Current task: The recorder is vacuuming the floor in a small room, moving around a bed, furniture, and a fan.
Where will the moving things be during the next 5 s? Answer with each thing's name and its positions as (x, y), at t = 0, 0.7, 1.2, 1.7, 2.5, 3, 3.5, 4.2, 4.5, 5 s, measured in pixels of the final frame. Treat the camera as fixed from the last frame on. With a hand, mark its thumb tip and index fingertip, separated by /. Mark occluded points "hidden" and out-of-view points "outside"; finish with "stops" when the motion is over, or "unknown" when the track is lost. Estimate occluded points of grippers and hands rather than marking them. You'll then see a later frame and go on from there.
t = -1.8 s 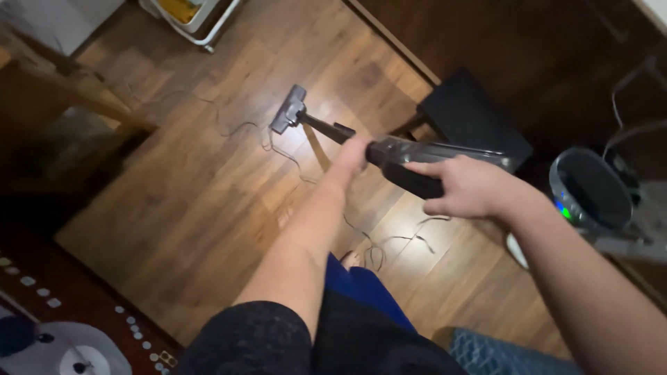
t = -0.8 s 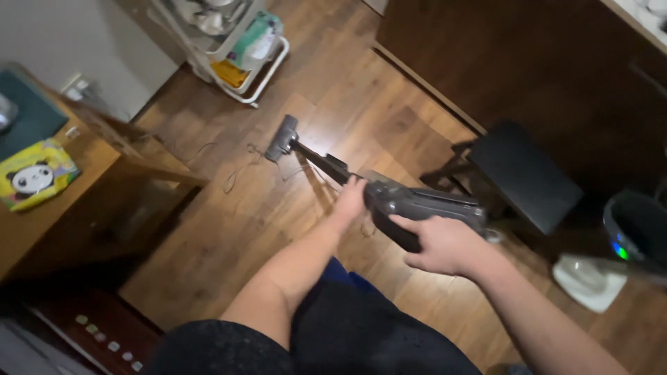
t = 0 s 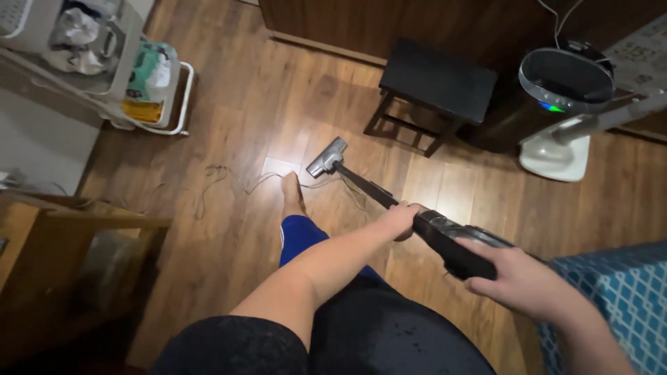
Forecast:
black stick vacuum cleaner: (427, 223) (400, 222) (321, 168) (224, 76) (278, 116) (226, 43) outside outside outside outside
left hand: (410, 225)/(416, 213) (385, 224)/(387, 217) (320, 183)/(324, 160) (234, 93)/(231, 80) (288, 145)/(303, 120) (236, 67)/(242, 46) outside outside outside outside
right hand: (458, 285)/(450, 242) (437, 291)/(424, 243) (325, 201)/(323, 171) (212, 99)/(215, 75) (256, 123)/(267, 96) (212, 48)/(215, 36) outside outside outside outside

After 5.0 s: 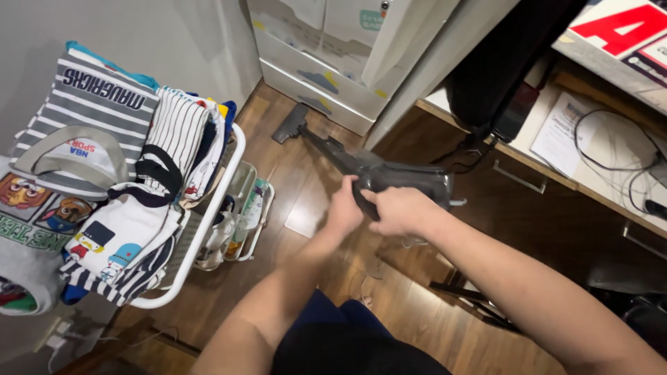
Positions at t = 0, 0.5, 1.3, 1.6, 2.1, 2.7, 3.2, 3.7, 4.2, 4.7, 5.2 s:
black stick vacuum cleaner: (367, 174) (402, 221) (328, 243) (318, 248) (316, 289) outside outside (341, 334) outside outside outside
left hand: (364, 193)/(355, 176) (389, 244)/(391, 220) (339, 255)/(341, 227) (333, 258)/(335, 235) (321, 280)/(331, 271) outside outside (328, 312)/(351, 300) outside outside outside
right hand: (375, 226)/(364, 194) (409, 280)/(403, 240) (345, 279)/(343, 269) (337, 276)/(335, 274) (333, 343)/(335, 329) outside outside outside/(342, 363) outside outside outside

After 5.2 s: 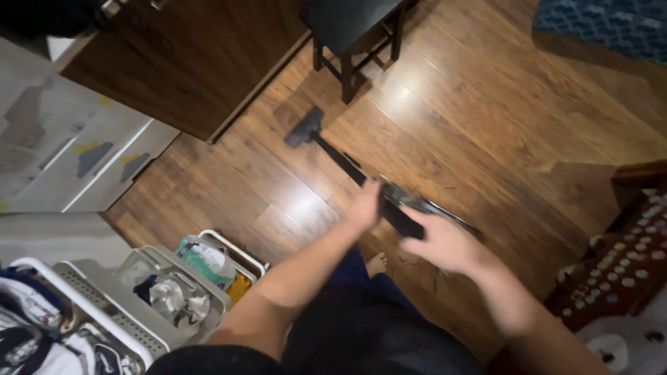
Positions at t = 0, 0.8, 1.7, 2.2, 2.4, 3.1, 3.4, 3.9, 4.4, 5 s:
black stick vacuum cleaner: (388, 196) (327, 141) (491, 190) (357, 125) (338, 99) (403, 144) (518, 196) (597, 228) (498, 92) outside
left hand: (381, 201)/(384, 185) (326, 155)/(325, 134) (473, 206)/(477, 189) (346, 150)/(346, 127) (327, 161)/(319, 135) (396, 169)/(389, 135) (489, 211)/(494, 189) (556, 231)/(570, 216) (485, 101)/(487, 89) (366, 42)/(365, 43)
right hand: (406, 245)/(394, 207) (332, 169)/(330, 140) (541, 241)/(522, 201) (365, 142)/(357, 121) (345, 123)/(345, 94) (425, 171)/(417, 137) (579, 243)/(553, 196) outside/(656, 240) (523, 89)/(524, 83) (448, 12)/(457, 15)

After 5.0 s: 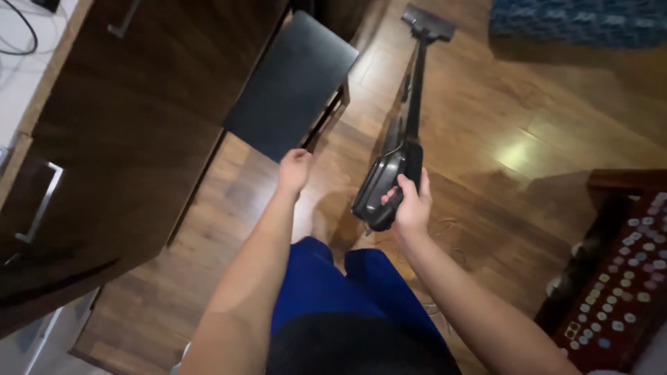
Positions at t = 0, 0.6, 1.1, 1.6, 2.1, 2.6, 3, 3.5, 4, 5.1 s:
black stick vacuum cleaner: (404, 148) (337, 136) (315, 183) (288, 209) (294, 274) outside outside (372, 254) (355, 202) (593, 208)
black wooden stool: (292, 89) (297, 95) (255, 139) (191, 226) (169, 238) stops
left hand: (310, 158)/(309, 155) (262, 138)/(271, 144) (221, 192)/(228, 195) (156, 279)/(164, 279) (235, 301)/(227, 283) outside outside (369, 249)/(372, 236) (349, 205)/(348, 181) (547, 209)/(560, 188)
right hand: (402, 176)/(413, 161) (332, 176)/(351, 162) (316, 221)/(327, 204) (298, 243)/(305, 226) (303, 307)/(309, 296) outside outside (392, 333)/(379, 274) (380, 264)/(357, 220) outside/(662, 228)

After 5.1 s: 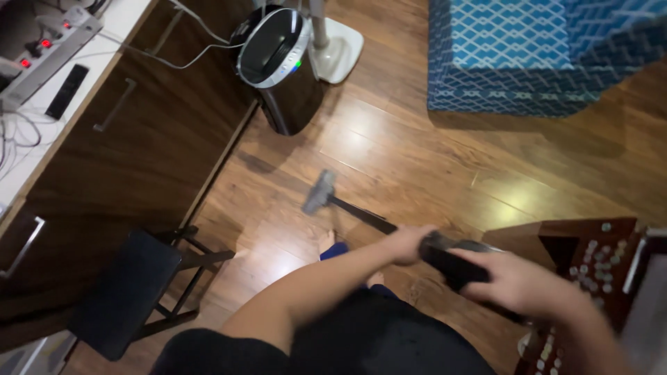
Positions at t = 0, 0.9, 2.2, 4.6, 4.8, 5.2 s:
black stick vacuum cleaner: (434, 248) (304, 146) (475, 161) hidden (389, 61) (425, 94)
black oval air purifier: (279, 68) (279, 68) (279, 68) (203, 171) (205, 179) (205, 179)
left hand: (427, 252)/(437, 234) (303, 163)/(313, 142) (457, 179)/(479, 154) (183, 192)/(176, 196) (253, 149)/(251, 156) (424, 108)/(422, 77)
right hand: (469, 294)/(443, 258) (299, 158)/(296, 141) (513, 162)/(506, 151) unknown

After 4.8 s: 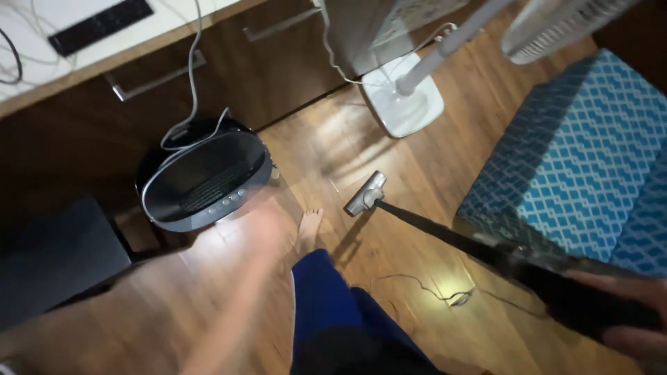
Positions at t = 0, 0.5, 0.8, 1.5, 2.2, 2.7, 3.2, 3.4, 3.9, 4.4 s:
black stick vacuum cleaner: (513, 260) (523, 315) (450, 265) (507, 330) (497, 298) (429, 258) outside outside (472, 267) (462, 209)
left hand: (293, 211)/(283, 212) (503, 309)/(521, 277) (430, 266)/(445, 244) (470, 314)/(482, 299) (465, 286)/(471, 273) (402, 243)/(408, 234) (508, 365)/(517, 349) outside (444, 254)/(450, 248) (436, 198)/(440, 200)
right hand: (608, 334)/(565, 280) outside/(562, 324) (484, 326)/(476, 279) outside/(543, 358) outside/(532, 324) (485, 313)/(468, 277) outside outside (526, 339)/(511, 293) (493, 278)/(488, 236)

